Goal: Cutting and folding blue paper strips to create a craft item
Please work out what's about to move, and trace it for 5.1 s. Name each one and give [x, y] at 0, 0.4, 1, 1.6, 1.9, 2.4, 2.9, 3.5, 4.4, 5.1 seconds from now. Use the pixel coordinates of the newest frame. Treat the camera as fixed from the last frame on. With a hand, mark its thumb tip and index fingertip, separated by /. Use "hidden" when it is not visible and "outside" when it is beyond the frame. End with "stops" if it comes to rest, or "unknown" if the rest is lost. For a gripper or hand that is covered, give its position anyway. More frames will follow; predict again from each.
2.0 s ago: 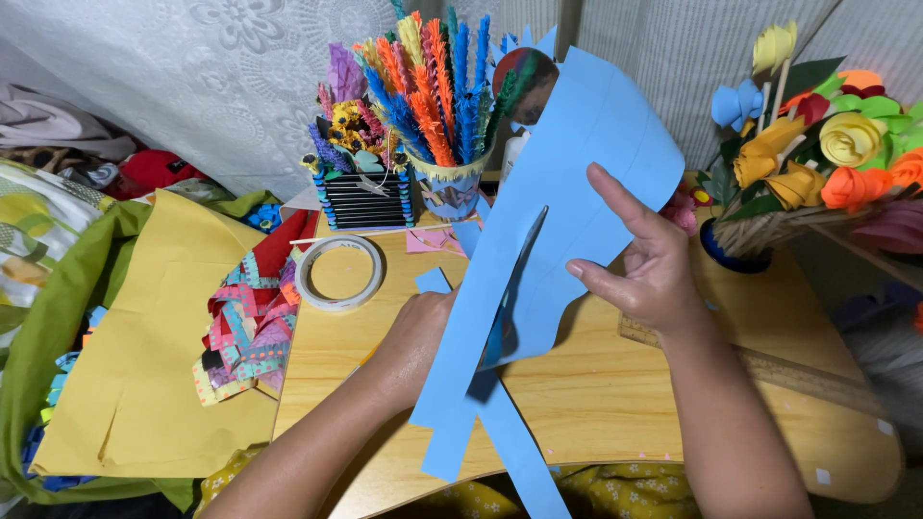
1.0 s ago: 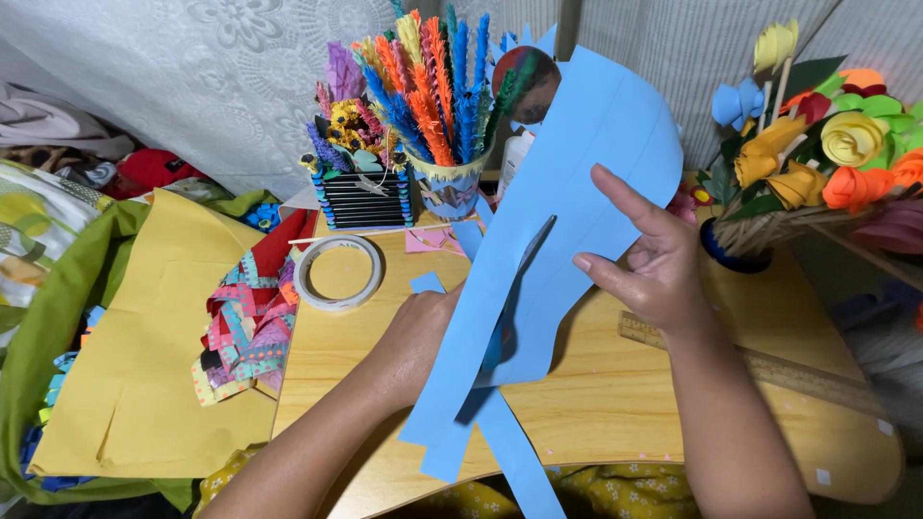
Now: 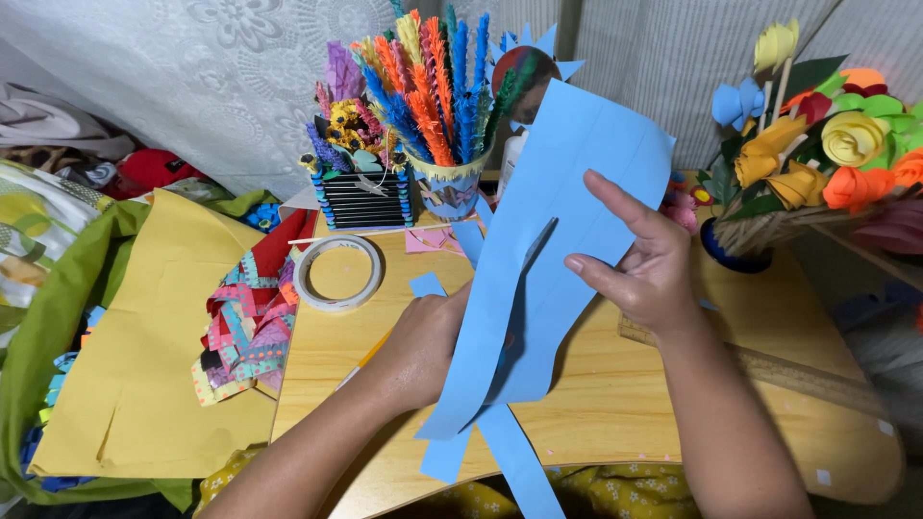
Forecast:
blue-handled scissors: [522, 281] [519, 285] [518, 281] [516, 282] [510, 283] [508, 282] [500, 279] [497, 275] [492, 270] [491, 265]
blue paper sheet: [562, 245] [558, 245] [553, 259] [553, 261] [538, 280] [535, 279] [528, 289] [521, 294] [514, 313] [516, 315]
left hand: [497, 347]/[493, 326] [497, 345]/[494, 328] [496, 342]/[491, 323] [497, 340]/[493, 327] [489, 331]/[484, 323] [491, 329]/[488, 329] [488, 320]/[485, 320] [485, 319]/[485, 314] [478, 315]/[477, 303] [474, 313]/[474, 305]
right hand: [565, 260]/[594, 179] [566, 257]/[599, 174] [562, 256]/[591, 181] [566, 249]/[592, 178] [545, 262]/[565, 194] [547, 266]/[568, 195] [531, 275]/[545, 209] [526, 280]/[536, 216] [519, 285]/[523, 228] [519, 288]/[516, 241]

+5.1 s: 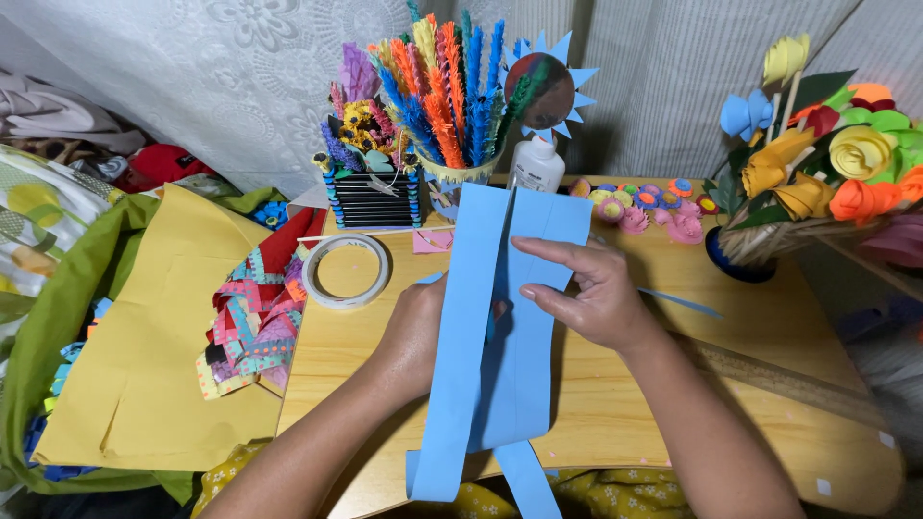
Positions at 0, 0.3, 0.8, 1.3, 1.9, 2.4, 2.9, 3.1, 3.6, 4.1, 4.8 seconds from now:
blue-handled scissors: [499, 267] [497, 267] [494, 253] [465, 239] [522, 294] stops
blue paper sheet: [522, 317] [581, 238] [561, 222] [510, 271] [618, 196] [606, 198] [587, 206] [588, 207] [586, 207] [568, 217] [575, 213]
blue paper strip: hidden [471, 359] [517, 379] [487, 494] stops
left hand: [481, 314]/[481, 306] [515, 314]/[506, 298] [494, 297]/[488, 259] [481, 283]/[466, 241] [491, 356]/[507, 316] [490, 359]/[510, 319] [491, 354]/[511, 307] [493, 354]/[510, 308] [485, 353]/[503, 330] [491, 354]/[516, 313] [497, 344]/[512, 324]
right hand: [525, 290]/[524, 244] [591, 222]/[612, 174] [527, 288]/[529, 242] [519, 318]/[505, 254] [617, 227]/[666, 152] [609, 233]/[659, 150] [592, 242]/[636, 157] [591, 245]/[634, 160] [587, 247]/[628, 161] [568, 264]/[595, 182] [578, 260]/[607, 168]

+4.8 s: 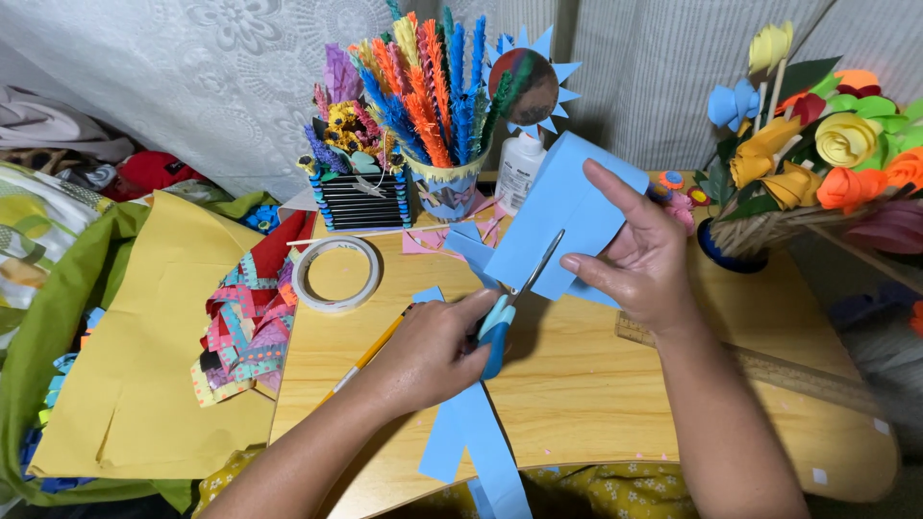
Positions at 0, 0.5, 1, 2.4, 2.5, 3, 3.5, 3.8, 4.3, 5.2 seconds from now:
blue-handled scissors: [512, 298] [510, 306] [511, 306] [512, 310] [512, 310] [522, 296] [527, 294] [530, 282] [529, 285] [528, 274]
left hand: [489, 343]/[503, 322] [492, 339]/[485, 334] [500, 331]/[479, 346] [484, 334]/[478, 341] [487, 334]/[479, 345] [482, 346]/[500, 301] [491, 350]/[510, 299] [489, 351]/[490, 330] [495, 350]/[493, 330] [497, 342]/[481, 338]
right hand: [568, 257]/[594, 163] [552, 270]/[571, 178] [553, 266]/[575, 177] [552, 268]/[577, 171] [548, 267]/[573, 172] [555, 262]/[574, 172] [555, 272]/[576, 178] [554, 272]/[573, 179] [550, 274]/[569, 178] [558, 263]/[577, 173]

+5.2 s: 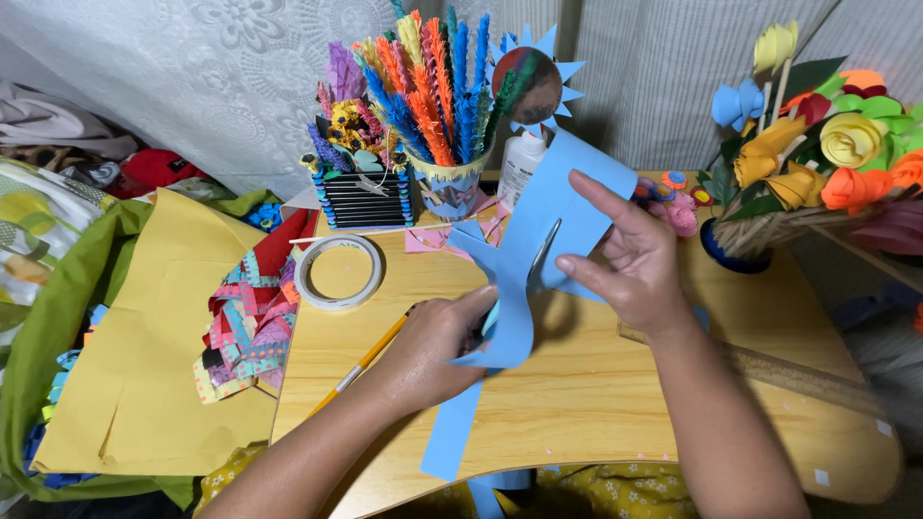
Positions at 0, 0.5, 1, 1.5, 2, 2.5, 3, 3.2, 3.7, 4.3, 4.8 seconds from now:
blue-handled scissors: [531, 274] [526, 287] [526, 286] [521, 298] [521, 292] [519, 296] [523, 285] stops
blue paper sheet: [562, 211] [551, 218] [556, 214] [566, 215] [554, 215] [556, 216] [549, 226] [550, 226] [548, 231] [538, 236] [538, 236]
right hand: [561, 262]/[580, 173] [548, 277]/[565, 185] [547, 273]/[569, 176] [563, 251]/[589, 165] [547, 270]/[569, 179] [550, 256]/[573, 178] [547, 268]/[564, 184] [544, 266]/[564, 182] [548, 266]/[567, 183] [546, 262]/[563, 185] [547, 256]/[567, 182]

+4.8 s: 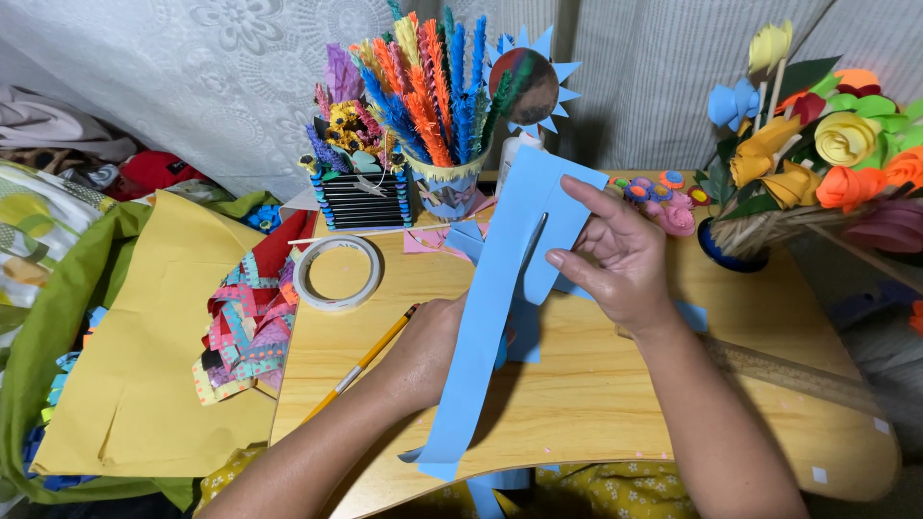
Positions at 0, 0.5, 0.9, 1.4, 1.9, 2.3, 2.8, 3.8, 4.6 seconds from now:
blue-handled scissors: [518, 283] [509, 282] [509, 281] [504, 284] [501, 283] [497, 281] [493, 280] [493, 245] [479, 252]
blue paper sheet: [537, 234] [527, 241] [531, 241] [528, 250] [524, 251] [521, 257] [522, 260] [497, 265] [517, 244]
blue paper strip: hidden hidden hidden hidden hidden hidden [465, 356] [468, 345] [488, 428]
left hand: [493, 345]/[489, 332] [491, 343]/[488, 332] [490, 344]/[484, 332] [485, 340]/[484, 328] [485, 338]/[484, 326] [487, 334]/[482, 322] [493, 325]/[489, 314] [486, 308]/[474, 298] [477, 298]/[479, 256]
right hand: [545, 253]/[565, 179] [527, 268]/[542, 195] [531, 264]/[547, 194] [532, 261]/[538, 208] [530, 263]/[535, 212] [520, 268]/[522, 218] [518, 267]/[520, 218] [509, 273]/[508, 220] [530, 245]/[531, 210]

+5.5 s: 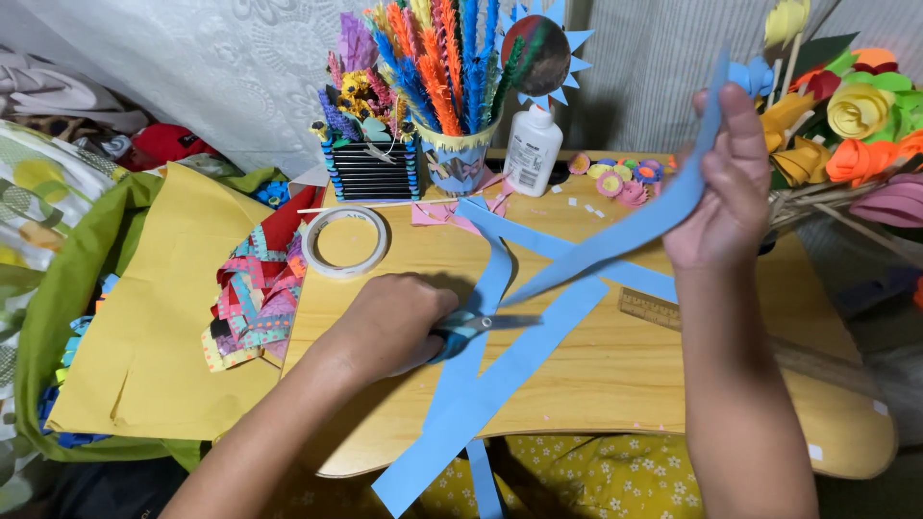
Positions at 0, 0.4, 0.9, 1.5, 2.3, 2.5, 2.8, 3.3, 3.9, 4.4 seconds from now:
blue-handled scissors: [479, 323] [438, 276] [518, 320] [543, 333] [403, 255] [388, 257] [389, 262] [389, 273] stops
blue paper sheet: [663, 213] [700, 185] [671, 283] [676, 267] stops
blue paper strip with curled end: [464, 360] [464, 360] [464, 360] [464, 360] [464, 360] [464, 360] [464, 360] [507, 357] [523, 342] [563, 254]
blue paper strip: [555, 248] [555, 248] [555, 248] [549, 247] [564, 237] [546, 252] [514, 238] [566, 275] [561, 373] [561, 373]
left hand: [430, 338]/[428, 325] [408, 312]/[394, 299] [477, 340]/[476, 325] [502, 345]/[513, 320] [385, 295]/[369, 282] [372, 291]/[358, 278] [362, 293]/[356, 277] [533, 320]/[493, 289] [530, 290]/[501, 280] [497, 273]/[515, 251]
right hand: [703, 154]/[725, 94] [701, 158]/[684, 105] [608, 277]/[579, 265] [550, 278]/[536, 240] [569, 233]/[563, 223] [544, 241]/[538, 214] [517, 290]/[500, 245] [567, 298]/[561, 264] [559, 284]/[552, 263] [560, 313]/[563, 235]

